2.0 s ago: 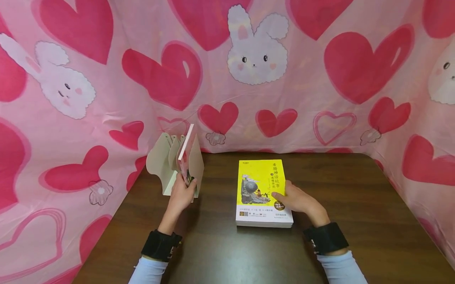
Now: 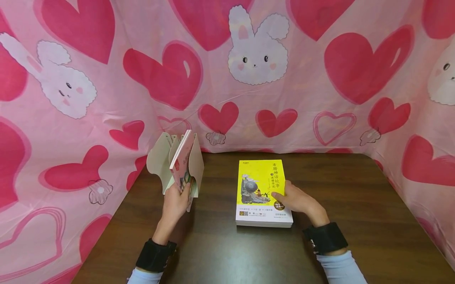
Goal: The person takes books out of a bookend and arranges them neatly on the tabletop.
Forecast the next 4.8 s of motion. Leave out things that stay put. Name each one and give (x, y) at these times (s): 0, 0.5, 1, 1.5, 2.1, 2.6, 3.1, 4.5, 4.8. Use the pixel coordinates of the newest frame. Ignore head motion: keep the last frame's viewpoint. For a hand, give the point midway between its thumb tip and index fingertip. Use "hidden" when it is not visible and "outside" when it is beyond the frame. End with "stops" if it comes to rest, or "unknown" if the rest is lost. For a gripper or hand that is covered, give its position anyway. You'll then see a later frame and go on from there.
pink picture book with a crab on the cover: (183, 167) (180, 169) (178, 171) (176, 174) (175, 178) (176, 183) (175, 187) (183, 194) (187, 194)
left hand: (187, 185) (183, 185) (181, 188) (179, 191) (177, 196) (178, 202) (176, 206) (185, 214) (189, 214)

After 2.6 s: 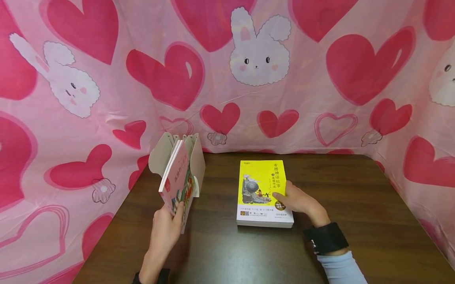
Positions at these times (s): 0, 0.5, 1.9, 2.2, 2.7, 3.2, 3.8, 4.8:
pink picture book with a crab on the cover: (178, 182) (177, 186) (185, 193) (189, 193) (195, 190) (198, 187) (198, 181) (199, 174)
left hand: (179, 202) (178, 206) (186, 214) (190, 213) (195, 208) (195, 202) (194, 196) (190, 185)
right hand: (272, 192) (271, 192) (272, 192) (273, 192) (276, 193) (279, 187) (280, 184) (266, 181)

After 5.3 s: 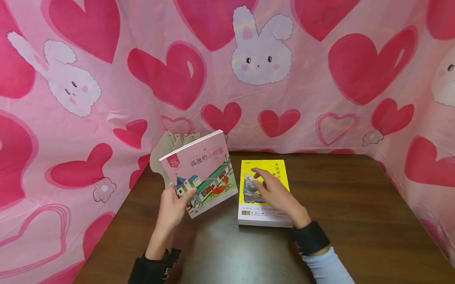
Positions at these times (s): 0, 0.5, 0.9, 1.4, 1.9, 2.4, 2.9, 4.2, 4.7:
pink picture book with a crab on the cover: (201, 173) (206, 174) (210, 174) (212, 175) (217, 173) (223, 173) (228, 173) (246, 177) (253, 180)
left hand: (193, 184) (199, 184) (201, 184) (199, 182) (196, 176) (197, 178) (201, 176) (220, 177) (228, 178)
right hand: (252, 179) (238, 176) (235, 175) (237, 176) (239, 176) (244, 175) (248, 175) (263, 180) (271, 182)

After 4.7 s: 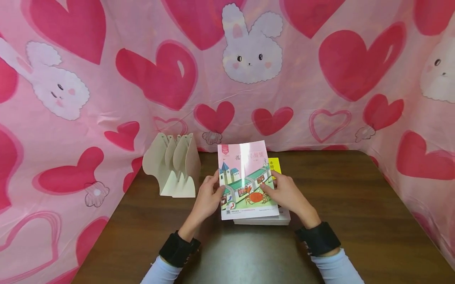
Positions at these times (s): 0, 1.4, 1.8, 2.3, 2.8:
pink picture book with a crab on the cover: (247, 179) (261, 186) stops
left hand: (223, 178) (238, 183) stops
right hand: (265, 181) (277, 187) stops

